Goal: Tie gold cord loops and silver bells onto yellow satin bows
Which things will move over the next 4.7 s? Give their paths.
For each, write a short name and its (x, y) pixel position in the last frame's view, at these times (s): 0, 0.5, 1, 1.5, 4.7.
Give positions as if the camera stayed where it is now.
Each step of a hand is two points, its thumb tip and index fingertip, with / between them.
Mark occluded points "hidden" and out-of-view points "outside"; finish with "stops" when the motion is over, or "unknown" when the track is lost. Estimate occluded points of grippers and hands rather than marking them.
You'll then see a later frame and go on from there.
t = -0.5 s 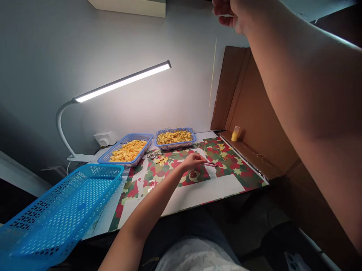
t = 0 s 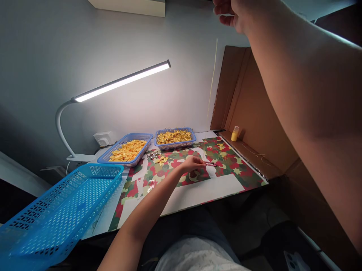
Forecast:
left hand: (206, 165)/(207, 164) (202, 160)/(203, 157) unknown

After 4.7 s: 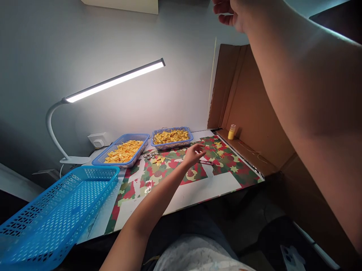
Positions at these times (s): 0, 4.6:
thin yellow thread: (209, 94) (178, 167)
left hand: (206, 150)/(205, 147) (150, 173)/(150, 192)
right hand: outside (198, 134)/(199, 136)

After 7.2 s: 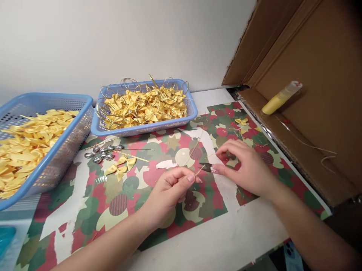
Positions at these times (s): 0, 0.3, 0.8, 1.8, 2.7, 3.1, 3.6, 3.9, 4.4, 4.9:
thin yellow thread: (197, 173) (203, 179) (200, 185) (201, 186) (149, 137) (91, 124) (183, 176) stops
pink thread snips: (214, 169) (216, 169) (227, 156) (215, 190) (228, 149) (236, 152) stops
left hand: (198, 172)/(196, 186) (201, 181)/(203, 190) (199, 185)/(205, 189) (197, 188)/(203, 190) (141, 138)/(147, 144) (75, 116)/(94, 124) (185, 178)/(182, 190) (187, 175)/(179, 189) (176, 162)/(184, 166) (184, 174)/(185, 182)
right hand: (213, 164)/(217, 159) (213, 172)/(219, 169) (227, 156)/(223, 158) (218, 179)/(219, 206) (224, 148)/(228, 147) (210, 194)/(203, 170) (182, 180)/(181, 174) (187, 172)/(190, 178) (190, 176)/(192, 185) (186, 177)/(185, 175)

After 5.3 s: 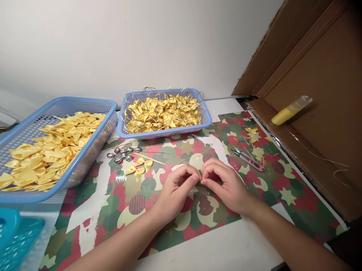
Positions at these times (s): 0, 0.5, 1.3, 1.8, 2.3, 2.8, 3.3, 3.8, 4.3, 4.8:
left hand: (197, 173)/(197, 184) (197, 176)/(195, 191) (196, 181)/(190, 194) (197, 180)/(191, 193) (191, 170)/(184, 187) (190, 168)/(183, 185) (193, 170)/(186, 186) (193, 170)/(187, 186) (192, 171)/(186, 185) (190, 169)/(185, 183)
right hand: (203, 178)/(208, 184) (207, 177)/(211, 182) (205, 179)/(206, 185) (200, 182)/(204, 186) (206, 183)/(211, 186) (208, 191)/(211, 192) (198, 186)/(204, 185) (200, 179)/(202, 186) (203, 178)/(203, 188) (201, 184)/(202, 189)

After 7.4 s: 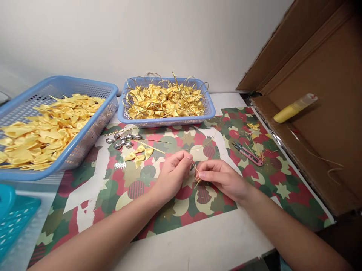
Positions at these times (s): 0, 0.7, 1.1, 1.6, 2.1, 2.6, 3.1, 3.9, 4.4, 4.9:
thin yellow thread: (196, 171) (196, 170) (195, 169) (194, 170) (194, 169) (201, 164) (202, 168) (202, 176) (201, 175) (200, 173)
left hand: (192, 154)/(185, 169) (190, 152)/(185, 167) (188, 151)/(183, 165) (187, 150)/(182, 163) (185, 148)/(179, 164) (200, 173)/(195, 170) (199, 171)/(200, 178) (200, 169)/(198, 178) (200, 170)/(195, 182) (195, 165)/(189, 177)
right hand: (198, 174)/(200, 180) (197, 176)/(200, 181) (198, 176)/(199, 182) (198, 178)/(201, 183) (198, 177)/(201, 183) (203, 165)/(206, 173) (203, 165)/(205, 173) (200, 179)/(204, 183) (203, 177)/(208, 184) (202, 177)/(207, 183)

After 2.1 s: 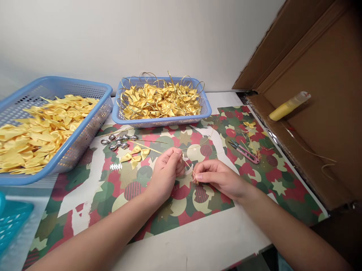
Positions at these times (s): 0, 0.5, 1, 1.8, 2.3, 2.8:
thin yellow thread: (191, 169) (197, 163) (198, 167) (198, 175) (198, 174) (197, 172)
left hand: (181, 148)/(175, 164) (196, 173)/(192, 170) (196, 170)/(197, 177) (197, 169)/(195, 177) (196, 170)/(192, 182) (191, 164)/(185, 176)
right hand: (195, 177)/(198, 182) (200, 165)/(202, 172) (199, 165)/(201, 172) (196, 178)/(200, 182) (200, 176)/(205, 183) (199, 177)/(203, 182)

